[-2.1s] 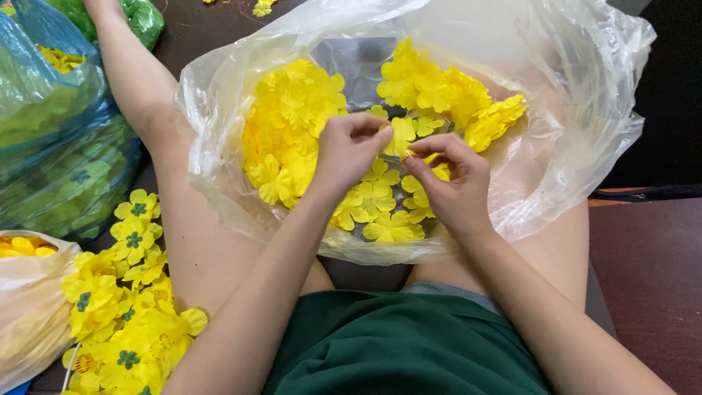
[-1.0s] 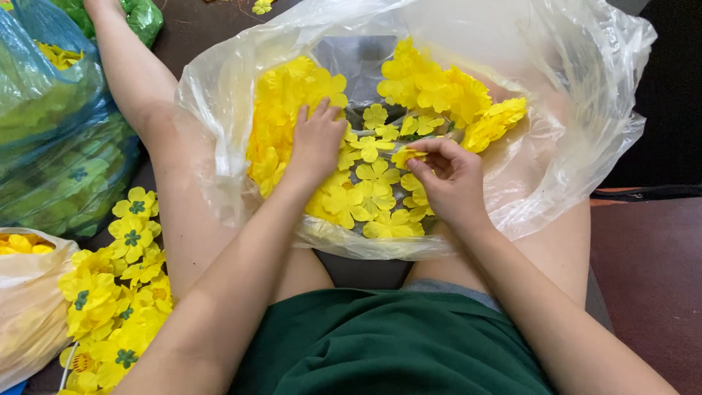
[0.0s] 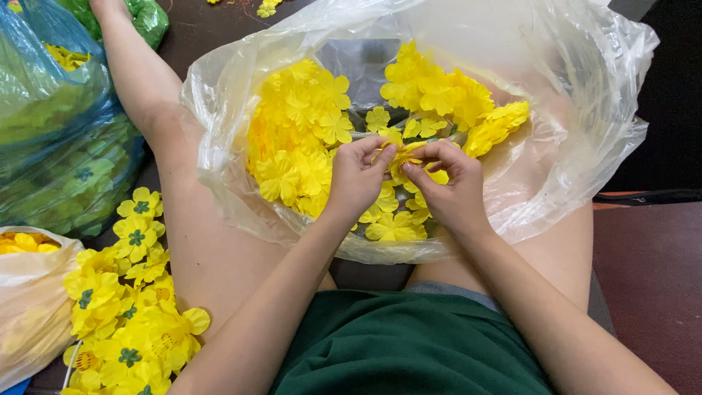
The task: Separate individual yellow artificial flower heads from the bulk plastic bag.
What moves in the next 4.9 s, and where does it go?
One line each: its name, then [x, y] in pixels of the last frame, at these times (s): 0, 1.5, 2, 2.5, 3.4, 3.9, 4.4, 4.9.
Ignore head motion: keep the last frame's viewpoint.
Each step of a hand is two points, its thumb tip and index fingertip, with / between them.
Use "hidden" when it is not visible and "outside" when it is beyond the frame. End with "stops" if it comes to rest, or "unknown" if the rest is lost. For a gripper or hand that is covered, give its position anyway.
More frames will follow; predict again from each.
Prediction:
yellow artificial flower head: [401, 155] [414, 167] [468, 157] [429, 179] [380, 149] [381, 152] [384, 156] [434, 154]
left hand: [396, 146]/[397, 140] [392, 167]/[405, 163] [449, 140]/[433, 143] [350, 141]/[343, 120] [373, 153]/[375, 142] [377, 159]/[378, 149] [378, 160]/[382, 158] [380, 145]/[380, 148]
right hand: [402, 163]/[408, 153] [402, 179]/[413, 151] [472, 158]/[481, 139] [429, 180]/[429, 166] [380, 164]/[382, 152] [390, 167]/[387, 150] [391, 166]/[398, 148] [436, 151]/[445, 148]

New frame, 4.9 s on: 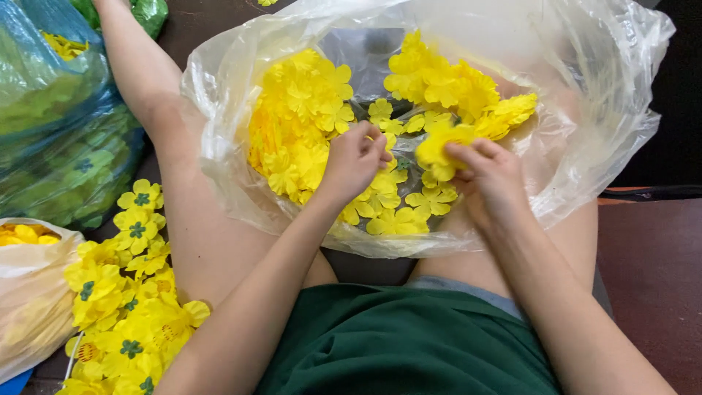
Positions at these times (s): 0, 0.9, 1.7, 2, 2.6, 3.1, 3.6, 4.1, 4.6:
yellow artificial flower head: [443, 149] [413, 169] [424, 156] [437, 154] [426, 161] [423, 162] [402, 156] [397, 152] [407, 153]
left hand: [387, 139]/[387, 142] [409, 155]/[412, 145] [433, 174]/[425, 151] [450, 167]/[442, 147] [436, 171]/[427, 150] [412, 187]/[420, 160] [399, 162]/[399, 149] [396, 167]/[393, 161] [406, 158]/[407, 157]
right hand: [445, 145]/[454, 143] [426, 178]/[415, 170] [424, 168]/[431, 163] [440, 169]/[449, 165] [435, 174]/[445, 173] [413, 170]/[428, 163] [416, 164]/[413, 152] [424, 167]/[404, 143] [427, 157]/[415, 146]

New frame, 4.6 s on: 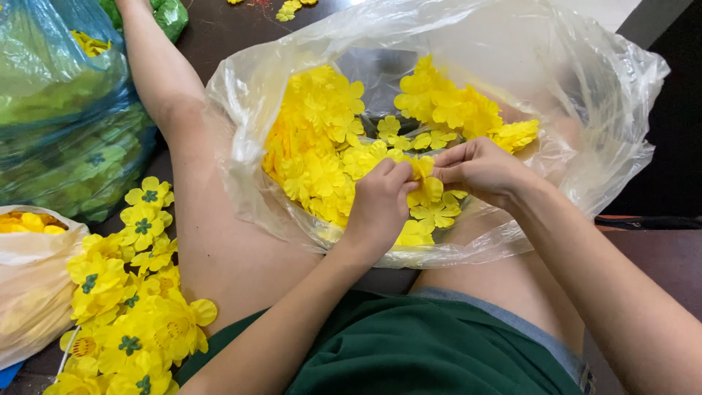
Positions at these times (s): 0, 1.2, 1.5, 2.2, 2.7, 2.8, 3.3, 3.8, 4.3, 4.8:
yellow artificial flower head: [423, 180] [420, 165] [426, 161] [34, 383] stops
left hand: [414, 181]/[416, 180] [396, 165]/[397, 163] [402, 164]/[400, 169] [399, 194]/[412, 166] [372, 194]/[353, 183] [374, 177]/[359, 165] [350, 156]/[351, 160] [380, 130]/[388, 134] [391, 155]/[388, 150] [394, 164]/[395, 155]
right hand: [433, 182]/[422, 170] [410, 168]/[407, 157] [418, 154]/[417, 151] [427, 154]/[415, 146] [461, 151]/[456, 149] [458, 147]/[455, 137] [374, 137]/[372, 137] [430, 156]/[429, 141] [401, 170]/[406, 157] [395, 175]/[401, 166]

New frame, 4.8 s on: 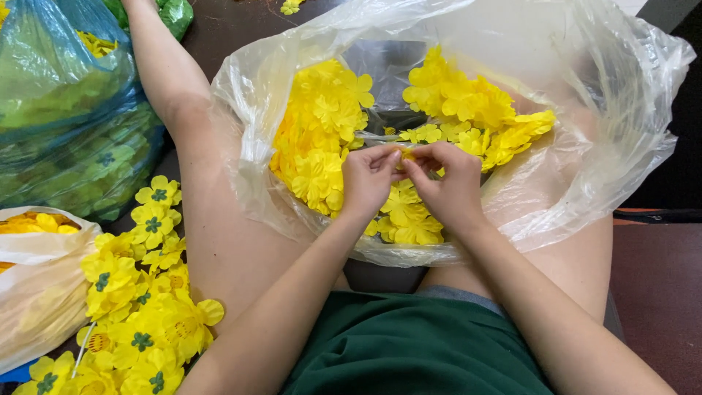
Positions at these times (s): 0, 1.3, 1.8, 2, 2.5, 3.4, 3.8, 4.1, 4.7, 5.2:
yellow artificial flower head: [406, 155] [439, 158] [461, 142] [465, 135] [476, 128] [450, 142] [439, 140] [442, 143] [440, 151] [414, 150]
clear plastic bag of yellow petals: [445, 129] [445, 129] [448, 130] [419, 129] [437, 127] stops
left hand: [402, 152]/[402, 144] [355, 140]/[331, 104] [405, 75]/[400, 70] [292, 135]/[279, 110] [372, 119]/[344, 107] [437, 115]/[439, 112] [427, 127]/[433, 123] [428, 134]/[434, 131] [364, 116]/[377, 112] [396, 117]/[394, 139]
right hand: [403, 164]/[409, 154] [422, 164]/[434, 148] [453, 140]/[461, 134] [449, 143]/[455, 139] [467, 131]/[466, 142] [438, 153]/[450, 137] [426, 154]/[438, 139] [433, 149]/[446, 136] [424, 157]/[435, 133] [412, 165]/[408, 160]

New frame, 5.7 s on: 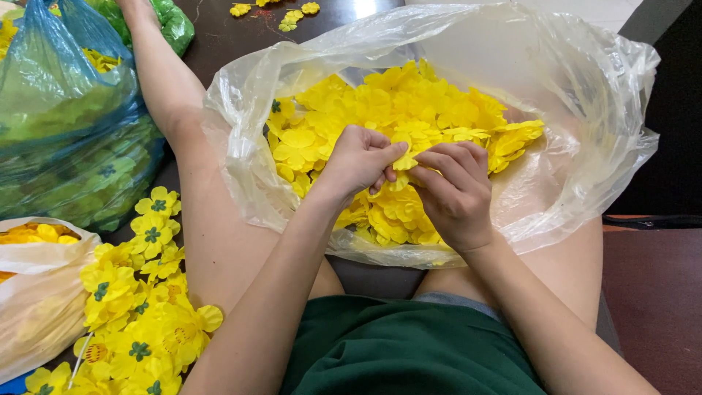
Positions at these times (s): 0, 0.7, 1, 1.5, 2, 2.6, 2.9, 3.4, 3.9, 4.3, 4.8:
yellow artificial flower head: [410, 160] [441, 149] [426, 156] [425, 155] [395, 148] [474, 91] [393, 194] [390, 186] [394, 186] [405, 181] [407, 182]
left hand: [403, 145]/[403, 160] [385, 136]/[383, 136] [403, 145]/[403, 143] [362, 126]/[365, 127] [294, 149]/[292, 144] [333, 185]/[342, 190] [363, 168]/[357, 148] [387, 172]/[388, 158] [386, 173]/[392, 158] [387, 178]/[395, 161] [400, 197]/[395, 180]
right hand: [407, 172]/[408, 172] [433, 159]/[453, 149] [416, 168]/[442, 131] [403, 169]/[412, 150] [383, 159]/[390, 146] [454, 93]/[464, 89] [389, 208]/[390, 189] [398, 187]/[391, 183] [398, 190]/[395, 185] [405, 187]/[411, 180] [402, 185]/[414, 174]

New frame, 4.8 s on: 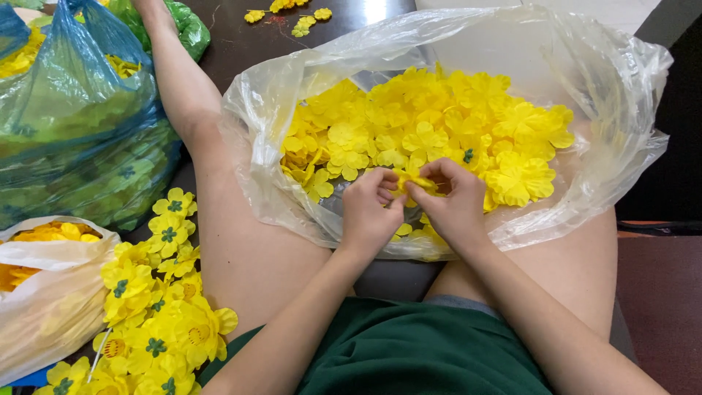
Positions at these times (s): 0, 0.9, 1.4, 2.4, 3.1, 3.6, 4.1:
yellow artificial flower head: [411, 182] [413, 187] [417, 187] [421, 179] [425, 200] [401, 169] [404, 181]
left hand: [405, 197]/[400, 180] [405, 194]/[402, 191] [411, 193]/[418, 201] [422, 182]/[422, 209] [410, 207]/[408, 222] [408, 183]/[406, 190] [380, 154]/[388, 163]
right hand: [407, 185]/[419, 175] [421, 178]/[420, 171] [435, 194]/[427, 171] [431, 192]/[420, 167] [439, 210]/[425, 192] [414, 179]/[405, 167] [397, 180]/[393, 175]

